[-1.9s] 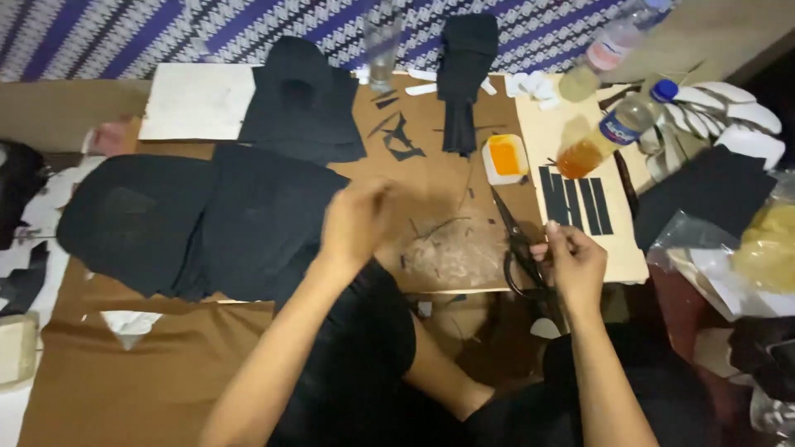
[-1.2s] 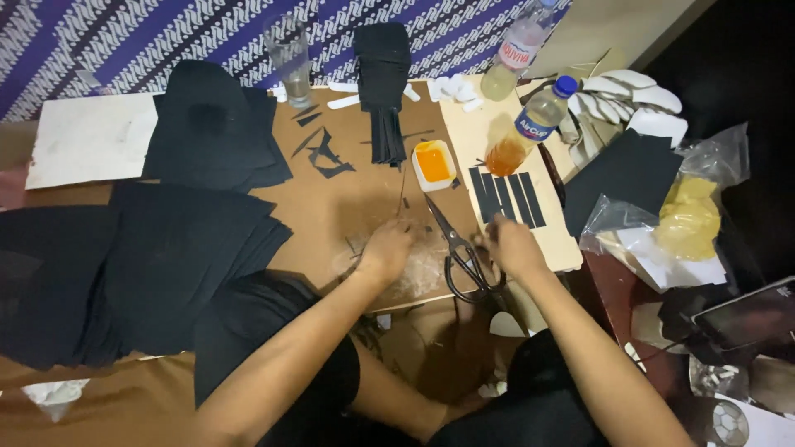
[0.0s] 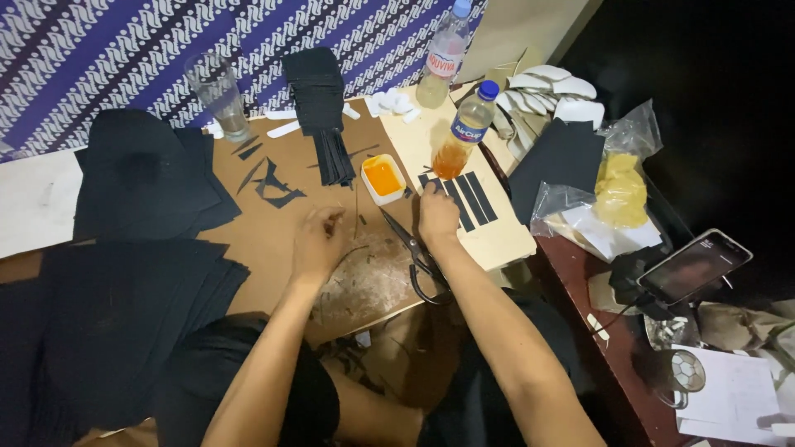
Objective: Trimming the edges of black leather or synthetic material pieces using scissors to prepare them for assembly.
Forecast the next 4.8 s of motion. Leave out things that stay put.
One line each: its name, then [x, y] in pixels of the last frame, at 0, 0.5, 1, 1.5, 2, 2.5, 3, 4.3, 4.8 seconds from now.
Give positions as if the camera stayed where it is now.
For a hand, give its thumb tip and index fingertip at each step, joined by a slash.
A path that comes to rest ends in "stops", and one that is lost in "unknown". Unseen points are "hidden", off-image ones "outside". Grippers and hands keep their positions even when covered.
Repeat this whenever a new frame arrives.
large black scissors: [414, 252] [414, 252] [414, 252] [414, 252] [414, 252] [414, 252] [423, 266] [392, 208] [388, 239]
black leather strip: [426, 186] [434, 201] [403, 210] [333, 229] [326, 224] [292, 218] [300, 219] [303, 233] [359, 250]
black leather strip: [439, 185] [429, 177] [417, 179] [408, 200] [429, 190] [438, 207] stops
left hand: [339, 222]/[344, 211] [346, 214]/[349, 208] [398, 226]/[394, 218] [333, 214]/[340, 209] [327, 216]/[327, 208] [290, 203]/[289, 198] [301, 210]/[302, 198] [302, 224]/[302, 225] [357, 246]/[359, 233]
right hand: [427, 210]/[431, 199] [445, 187]/[439, 179] [440, 196]/[436, 188] [397, 213]/[418, 205] [446, 204]/[447, 188] [432, 236]/[438, 222] [440, 285]/[454, 263] [397, 234]/[407, 221] [352, 271]/[385, 252]

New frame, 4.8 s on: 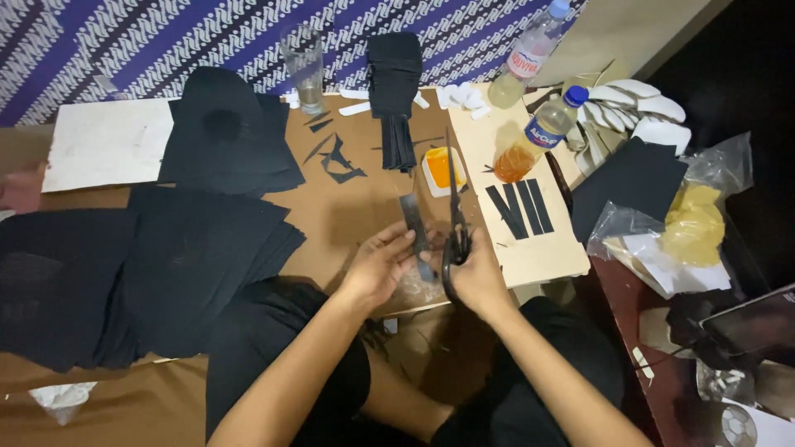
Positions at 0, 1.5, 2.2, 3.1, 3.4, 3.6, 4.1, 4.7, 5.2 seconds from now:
large black scissors: [456, 230] [461, 262] [426, 272] stops
black leather strip: [417, 236] [404, 181] stops
left hand: [414, 233]/[416, 220] [403, 201]/[400, 165] [409, 208]/[413, 173] [403, 199]/[408, 170] [410, 208]/[412, 177] stops
right hand: [410, 255]/[444, 243] [450, 267]/[443, 286] [416, 282]/[425, 307] [414, 286]/[410, 303] stops

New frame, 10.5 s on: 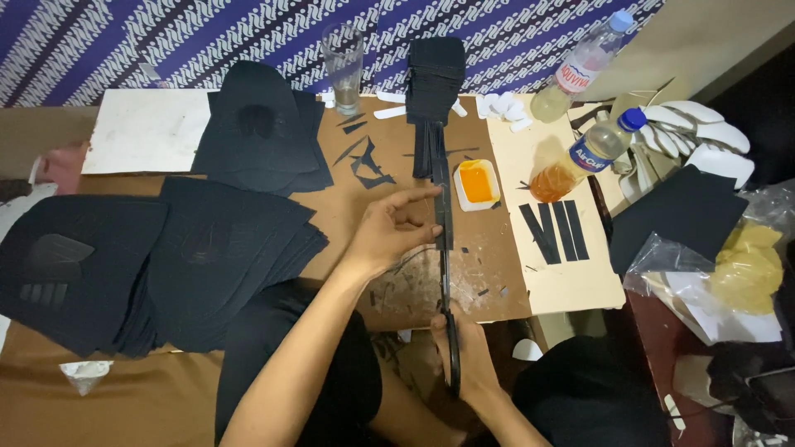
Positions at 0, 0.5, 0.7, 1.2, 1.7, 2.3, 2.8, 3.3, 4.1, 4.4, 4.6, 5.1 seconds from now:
black leather strip: [443, 212] [440, 214] [444, 217] [443, 217] [440, 217] [445, 222] [441, 223] [444, 223] [444, 228] [446, 230] stops

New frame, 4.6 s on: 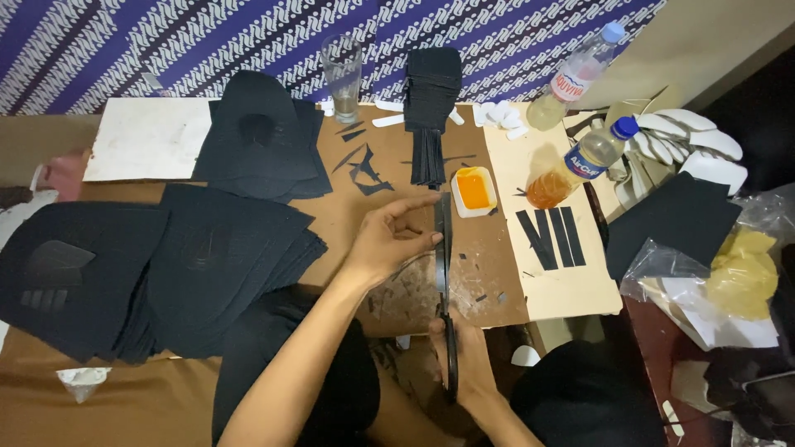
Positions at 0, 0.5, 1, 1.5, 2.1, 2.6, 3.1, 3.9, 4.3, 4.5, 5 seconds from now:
large black scissors: [446, 303] [444, 303] [446, 300] [445, 299] [449, 297] [449, 290] [483, 292] [505, 273] [537, 267] stops
black leather strip: [442, 236] [442, 241] [443, 242] [442, 242] [444, 244] [441, 244] [418, 225] [450, 266] [467, 269] [469, 268] [474, 284]
left hand: [439, 239]/[439, 198] [439, 235]/[439, 202] [440, 237]/[442, 200] [440, 237]/[441, 201] [443, 242]/[442, 204] [439, 234]/[443, 201] [418, 221]/[419, 198] [450, 254]/[450, 253] [447, 261]/[448, 251] [455, 272]/[452, 261] [457, 278]/[454, 276]
right hand: [430, 316]/[436, 338] [430, 314]/[436, 336] [436, 314]/[438, 336] [433, 315]/[434, 334] [435, 306]/[437, 332] [439, 305]/[431, 314] [487, 317]/[503, 290] [456, 300]/[483, 292] [494, 276]/[519, 275] [499, 276]/[524, 275] [500, 288]/[524, 285]

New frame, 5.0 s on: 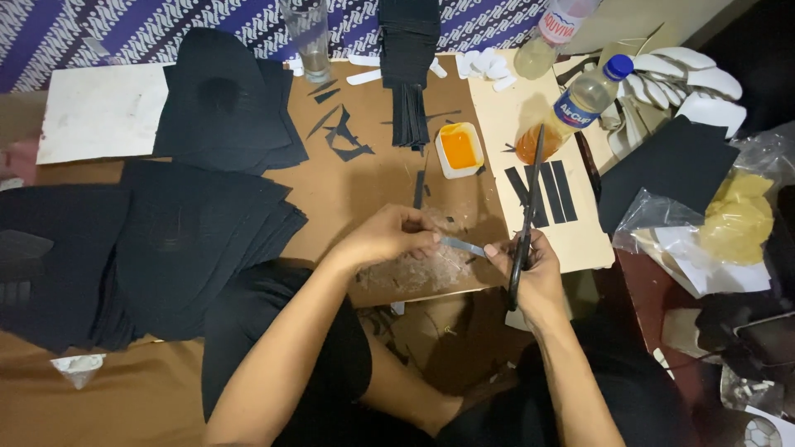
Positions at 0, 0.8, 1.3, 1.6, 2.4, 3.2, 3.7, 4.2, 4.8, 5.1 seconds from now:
large black scissors: [527, 226] [476, 311] [479, 307] [483, 305] [476, 309] [523, 276] [473, 312] [475, 310] stops
black leather strip: [462, 246] [457, 222] [457, 226] [462, 228] [452, 225] [456, 231] [455, 214] [461, 226] stops
left hand: [443, 240]/[440, 239] [443, 215]/[445, 219] [453, 224]/[456, 224] [456, 225]/[458, 225] [401, 238]/[404, 242] [436, 212]/[440, 219] [443, 220]/[444, 222] [450, 231]/[442, 238] stops
right hand: [488, 248]/[513, 243] [464, 319]/[469, 335] [466, 318]/[466, 323] [472, 316]/[473, 331] [464, 323]/[460, 316] [509, 280]/[506, 301] [471, 317]/[468, 336] [462, 321]/[462, 327] [465, 316]/[464, 325] [468, 316]/[464, 325]

